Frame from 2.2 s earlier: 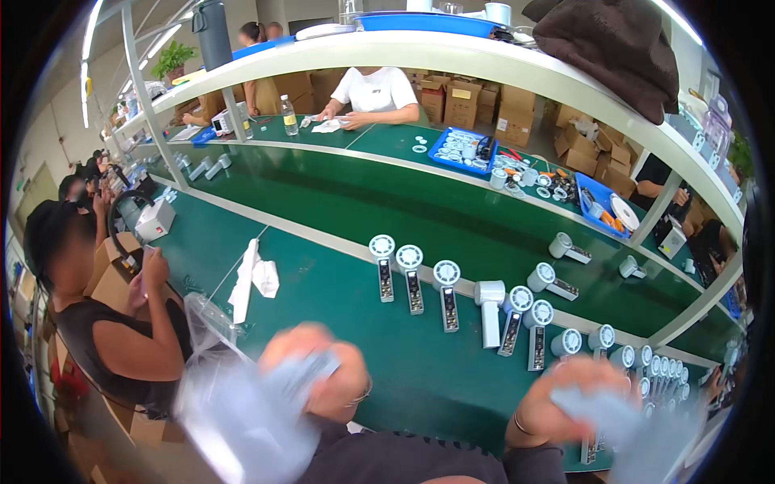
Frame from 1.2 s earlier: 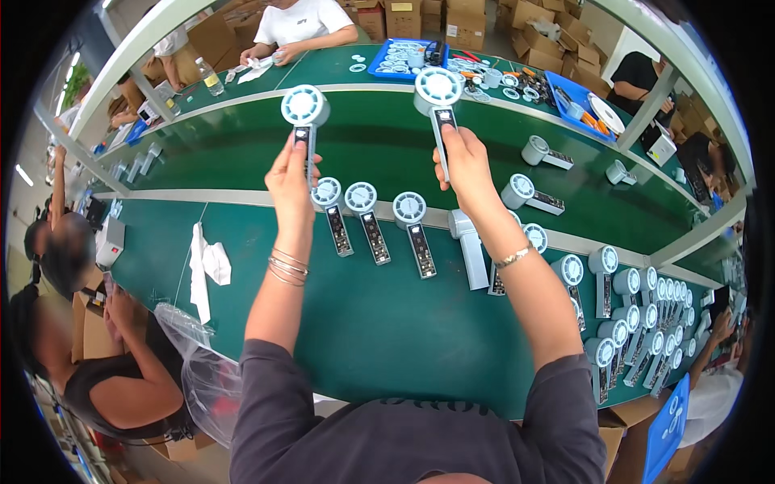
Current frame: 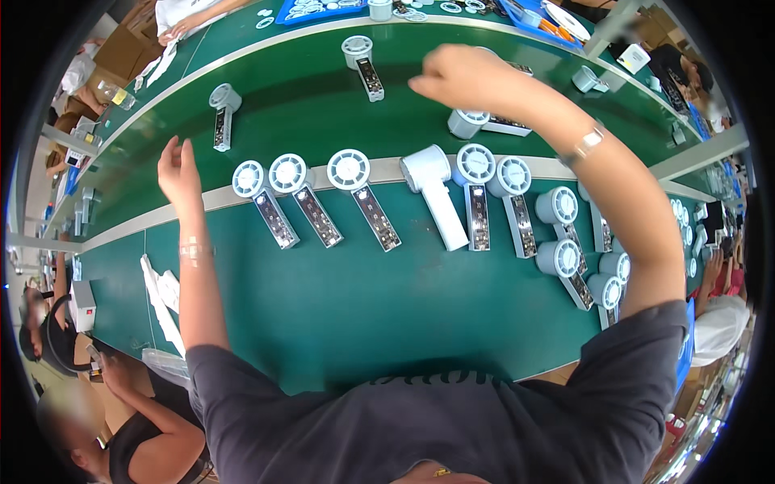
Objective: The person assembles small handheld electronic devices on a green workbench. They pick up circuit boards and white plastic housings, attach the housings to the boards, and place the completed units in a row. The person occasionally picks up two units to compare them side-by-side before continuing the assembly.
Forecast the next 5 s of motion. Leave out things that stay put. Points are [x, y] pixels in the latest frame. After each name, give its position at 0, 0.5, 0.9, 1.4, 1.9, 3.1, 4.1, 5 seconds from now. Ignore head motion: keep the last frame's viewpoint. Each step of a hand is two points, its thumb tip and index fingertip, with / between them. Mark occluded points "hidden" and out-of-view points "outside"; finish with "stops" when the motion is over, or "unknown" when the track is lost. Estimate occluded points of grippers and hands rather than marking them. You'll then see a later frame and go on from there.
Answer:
light blue handheld fan: [436, 191] [431, 178] [447, 191] [359, 345] [322, 340] [258, 393] [231, 367] [171, 454]
light blue handheld fan: [476, 191] [473, 182] [482, 174] [484, 289] [482, 309] [578, 362] [480, 325] [691, 347]
left hand: [192, 141]/[183, 137] [457, 199]/[432, 158] [459, 217]/[418, 181] [359, 366]/[370, 350] [324, 373]/[315, 346] [286, 424]/[250, 403] [267, 402]/[215, 393] [250, 459]/[200, 455]
right hand: [419, 88]/[445, 90] [466, 220]/[489, 213] [486, 206]/[485, 203] [498, 315]/[500, 300] [498, 337]/[504, 311] [546, 390]/[544, 361] [474, 361]/[475, 327] [596, 398]/[596, 351]

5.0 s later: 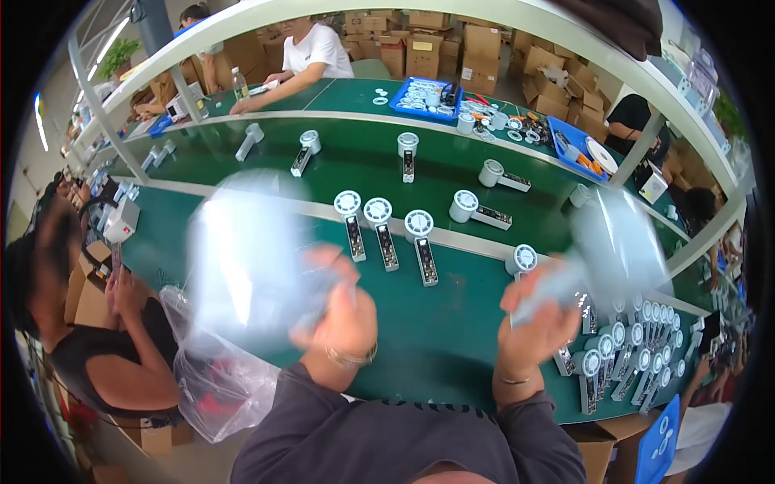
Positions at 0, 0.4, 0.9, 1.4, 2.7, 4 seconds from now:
light blue handheld fan: [266, 272] [255, 331] [267, 347] [343, 330] [359, 170] [342, 139]
light blue handheld fan: [599, 260] [623, 317] [623, 368] [455, 347] [495, 161] [405, 155]
light blue handheld fan: [501, 177] [501, 177] [501, 177] [501, 177] [501, 177] [482, 176]
left hand: [338, 295]/[294, 283] [323, 285]/[303, 275] [366, 292]/[331, 269] [333, 349]/[336, 316] [354, 191]/[351, 173] [372, 155]/[361, 140]
right hand: [557, 316]/[556, 300] [559, 327]/[555, 309] [568, 341]/[579, 286] [466, 366]/[469, 359] [506, 187]/[486, 200] [487, 173]/[491, 165]

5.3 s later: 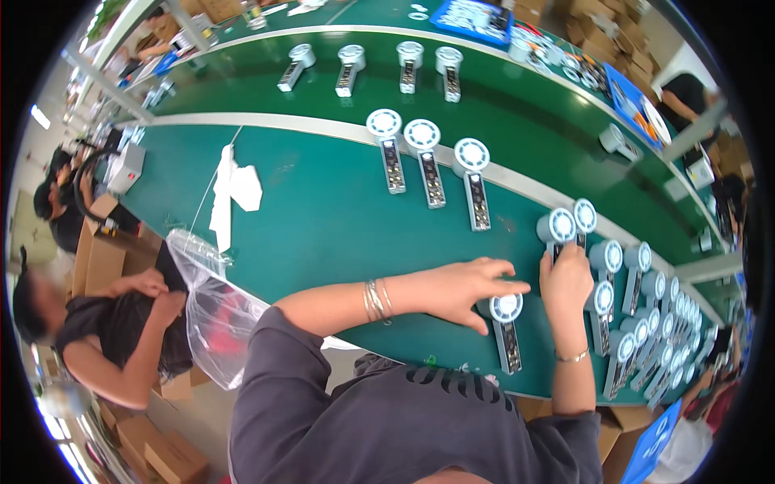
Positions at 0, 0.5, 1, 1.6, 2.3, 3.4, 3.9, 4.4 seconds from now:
light blue handheld fan: [387, 145] [397, 139] [362, 188] [361, 209] [373, 233] [338, 253] [218, 408] [314, 196]
light blue handheld fan: [426, 157] [425, 150] [519, 173] [552, 250] [525, 266] [551, 279] [693, 380] [694, 289]
left hand: [487, 309]/[521, 287] [406, 161]/[391, 162] [371, 216]/[364, 200] [359, 249]/[349, 211] [368, 267]/[367, 236] [348, 287]/[335, 250] [294, 317]/[259, 295] [336, 252]/[314, 230]
right hand: [553, 254]/[568, 248] [427, 190]/[444, 178] [524, 218]/[524, 196] [550, 288]/[560, 264] [529, 290]/[530, 290] [537, 311]/[541, 304] [650, 354]/[661, 330] [655, 327]/[653, 297]

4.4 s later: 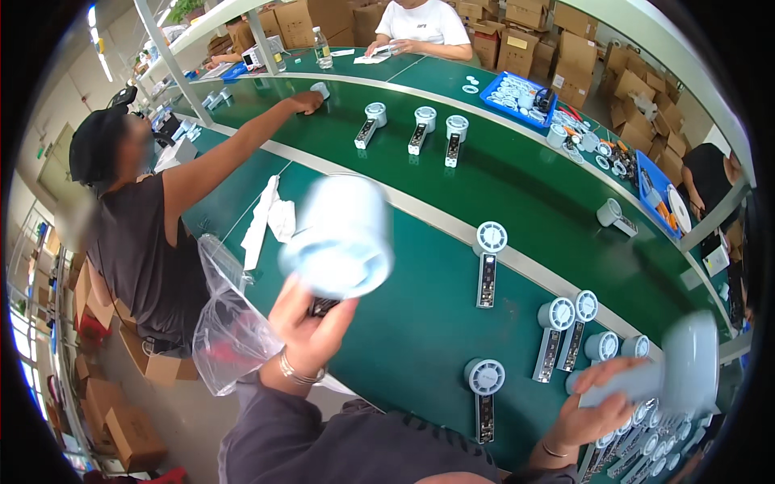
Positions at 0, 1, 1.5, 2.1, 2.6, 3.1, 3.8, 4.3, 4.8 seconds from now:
light blue handheld fan: [337, 248] [208, 444] [473, 167] [476, 161] [522, 173] [260, 332] [137, 420] [271, 316] [322, 141]
light blue handheld fan: [666, 373] [641, 471] [672, 364] [624, 330] [643, 359] [618, 372] [613, 364] [621, 388] [608, 372]
left hand: [345, 299]/[331, 276] [299, 394]/[246, 367] [434, 196]/[427, 169] [452, 171]/[453, 160] [448, 260]/[442, 221] [332, 292]/[328, 265] [199, 363]/[183, 326] [264, 358]/[218, 324] [303, 224]/[308, 187]
right hand: [626, 408]/[631, 380] [625, 427]/[644, 378] [617, 445]/[635, 430] [588, 362]/[595, 346] [603, 378]/[614, 358] [578, 391]/[586, 369] [583, 391]/[592, 368] [579, 416]/[598, 385] [574, 398]/[586, 373]

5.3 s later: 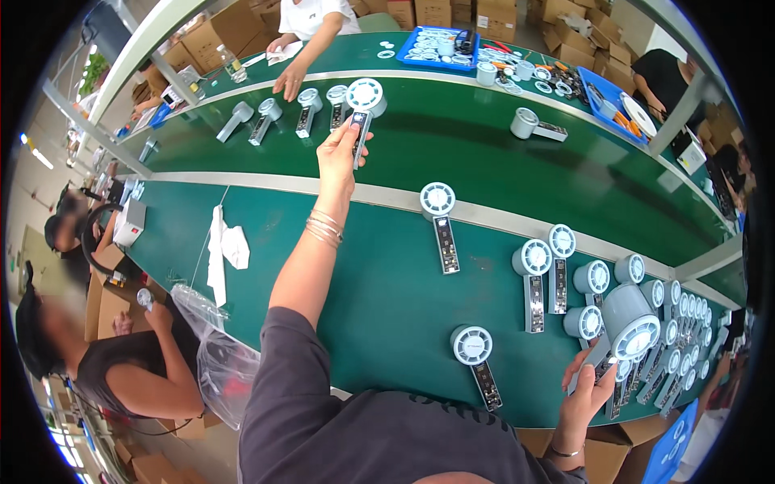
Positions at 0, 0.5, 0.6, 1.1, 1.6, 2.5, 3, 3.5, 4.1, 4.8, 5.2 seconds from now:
light blue handheld fan: [362, 113] [398, 115] [389, 115] [362, 118] stops
light blue handheld fan: [625, 333] [582, 374] [571, 386] hidden [673, 415] [674, 379] [700, 390] [695, 375] hidden hidden hidden
light blue handheld fan: [441, 221] [441, 221] [441, 221] [441, 221] [441, 221] [441, 219] [434, 215] [421, 221] [437, 214] [393, 205] [393, 205]
light blue handheld fan: [535, 126] [535, 126] [535, 126] [535, 126] [535, 126] [535, 126] [535, 126] [535, 126] [535, 126] [535, 126] [487, 114]
left hand: [356, 126]/[358, 117] [401, 126]/[392, 125] [398, 124]/[387, 124] [385, 145]/[372, 132] [383, 176]/[377, 166] [439, 226]/[411, 183] [429, 221]/[400, 182] [415, 230]/[390, 195] [435, 235]/[423, 229] [392, 219]/[396, 216] [400, 224]/[400, 213]
right hand: [588, 363]/[595, 338] [566, 404]/[585, 378] [559, 422]/[576, 398] outside [652, 417]/[651, 414] [660, 397]/[646, 394] [691, 387]/[684, 395] [685, 376]/[681, 379] [697, 375]/[698, 377] [696, 200]/[701, 192] [523, 132]/[521, 115]

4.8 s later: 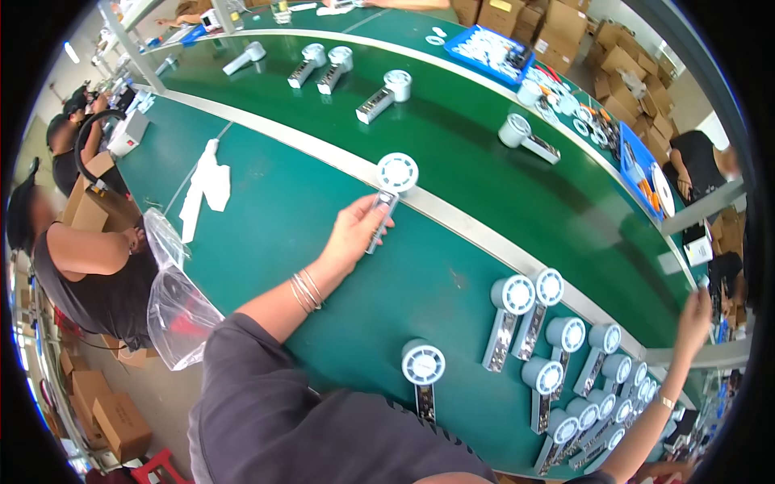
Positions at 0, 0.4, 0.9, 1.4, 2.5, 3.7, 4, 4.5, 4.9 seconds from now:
light blue handheld fan: [390, 191] [402, 196] [391, 195] [422, 230] [395, 221] stops
light blue handheld fan: [526, 137] [522, 136] [515, 117] [509, 287] [475, 254] stops
left hand: [384, 206]/[390, 204] [391, 213]/[395, 202] [388, 214]/[388, 202] [414, 252]/[418, 235] [407, 249]/[400, 229] stops
right hand: [691, 296]/[698, 291] [546, 164]/[550, 147] [517, 155]/[529, 162] [499, 304]/[487, 300] [468, 272]/[457, 275] stops

